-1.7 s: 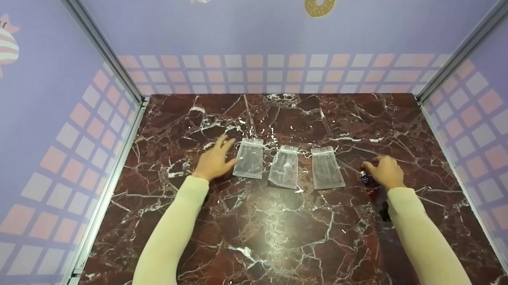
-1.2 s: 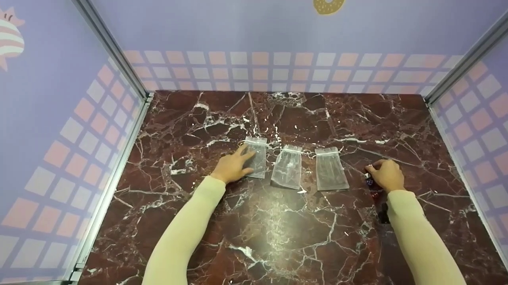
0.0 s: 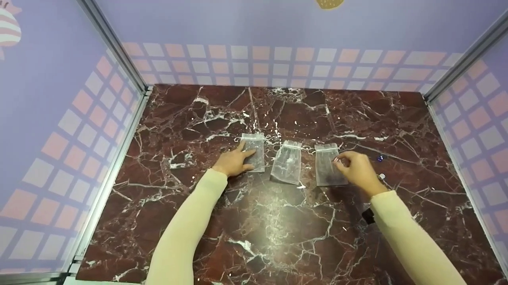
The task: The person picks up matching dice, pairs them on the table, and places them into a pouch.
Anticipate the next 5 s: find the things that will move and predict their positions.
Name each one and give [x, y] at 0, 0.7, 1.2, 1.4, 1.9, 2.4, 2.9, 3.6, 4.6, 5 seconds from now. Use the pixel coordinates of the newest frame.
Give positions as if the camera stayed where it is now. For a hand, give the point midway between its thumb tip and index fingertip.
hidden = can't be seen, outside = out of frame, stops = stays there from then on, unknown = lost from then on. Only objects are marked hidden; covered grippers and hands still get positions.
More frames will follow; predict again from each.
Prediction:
red die: [337, 161] [292, 192] [284, 192] stops
red die: [373, 191] [373, 191] [373, 191] [373, 191] [373, 191] [373, 191] [373, 191] [372, 190] [372, 182] [364, 174]
right hand: [332, 158] [287, 191] [280, 191] [280, 191] [284, 187] [309, 176] [355, 165] [371, 187] [369, 180] [359, 172]

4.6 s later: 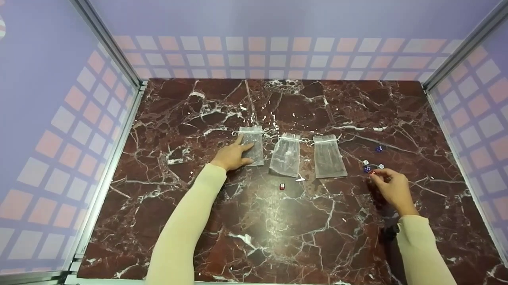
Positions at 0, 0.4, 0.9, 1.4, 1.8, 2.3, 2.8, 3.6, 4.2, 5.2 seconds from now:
sheer white drawstring pouch: [252, 146] [252, 146] [252, 146] [252, 146] [252, 146] [252, 146] [252, 146] [252, 148] [250, 145] [259, 166]
red die: [371, 173] [363, 165] [339, 164] [316, 172] [299, 180] [289, 186] [286, 186] stops
left hand: [251, 149] [251, 149] [252, 149] [251, 148] [251, 149] [251, 148] [251, 149] [238, 136] [237, 134] [241, 161]
right hand: [368, 171] [358, 163] [336, 163] [312, 170] [295, 178] [285, 184] [284, 181] [300, 191] [294, 189] [271, 165]

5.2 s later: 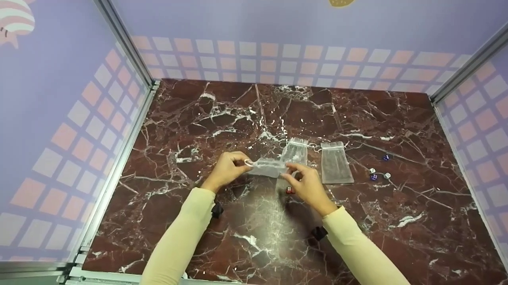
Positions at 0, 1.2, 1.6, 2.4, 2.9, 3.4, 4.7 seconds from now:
left hand: [250, 163] [259, 163] [260, 169] [256, 171] [260, 169] [257, 167] [256, 166]
right hand: [280, 168] [274, 170] [271, 168] [277, 171] [274, 172] [281, 164] [291, 183]

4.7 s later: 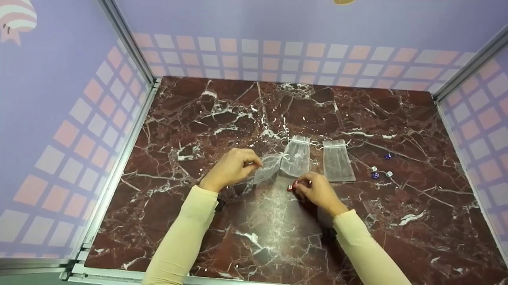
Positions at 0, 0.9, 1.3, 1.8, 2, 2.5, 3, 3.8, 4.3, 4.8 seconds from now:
red die: [294, 184] [279, 158] [275, 159] [278, 159] [279, 160] [266, 178] stops
right hand: [293, 181] [276, 158] [272, 158] [273, 159] [274, 160] [275, 164] [275, 163] [289, 168] [288, 179] [286, 184]

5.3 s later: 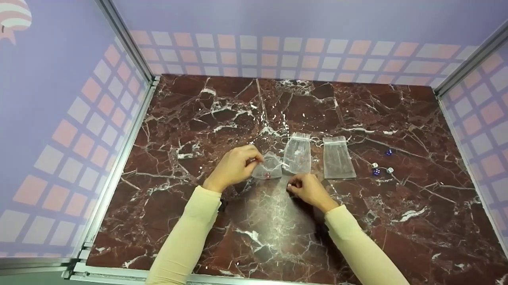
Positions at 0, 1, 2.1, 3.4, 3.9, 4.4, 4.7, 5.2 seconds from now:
red die: [289, 186] [273, 180] [273, 160] hidden hidden hidden [268, 174] [268, 170]
left hand: [258, 159] [258, 158] [259, 159] [258, 160] [256, 160] [255, 152] [254, 158] [244, 154]
right hand: [286, 183] [269, 178] [270, 158] [271, 161] [279, 164] [280, 164] [280, 162] [282, 153]

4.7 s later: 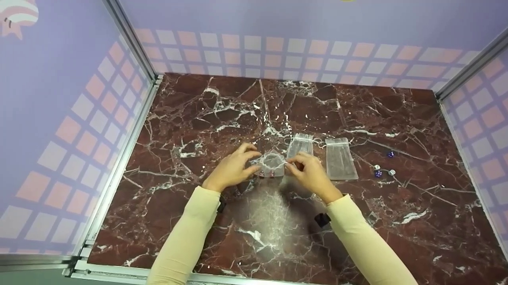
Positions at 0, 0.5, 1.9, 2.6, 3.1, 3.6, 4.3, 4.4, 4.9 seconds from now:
sheer white drawstring pouch: [272, 165] [269, 162] [257, 153] [257, 148] stops
sheer white drawstring pouch: [301, 147] [301, 147] [301, 147] [301, 147] [301, 147] [310, 154] stops
red die: [271, 174] [271, 171] [260, 165] [261, 158] hidden hidden hidden hidden hidden
red die: [262, 174] [262, 173] [253, 165] [252, 158] hidden hidden hidden hidden hidden
left hand: [258, 158] [248, 154] [224, 128] [247, 126] [287, 142] [298, 154] [296, 156] stops
right hand: [283, 162] [285, 154] [285, 141] [296, 144] [313, 152] [333, 158] [373, 164] [374, 166] [376, 169]

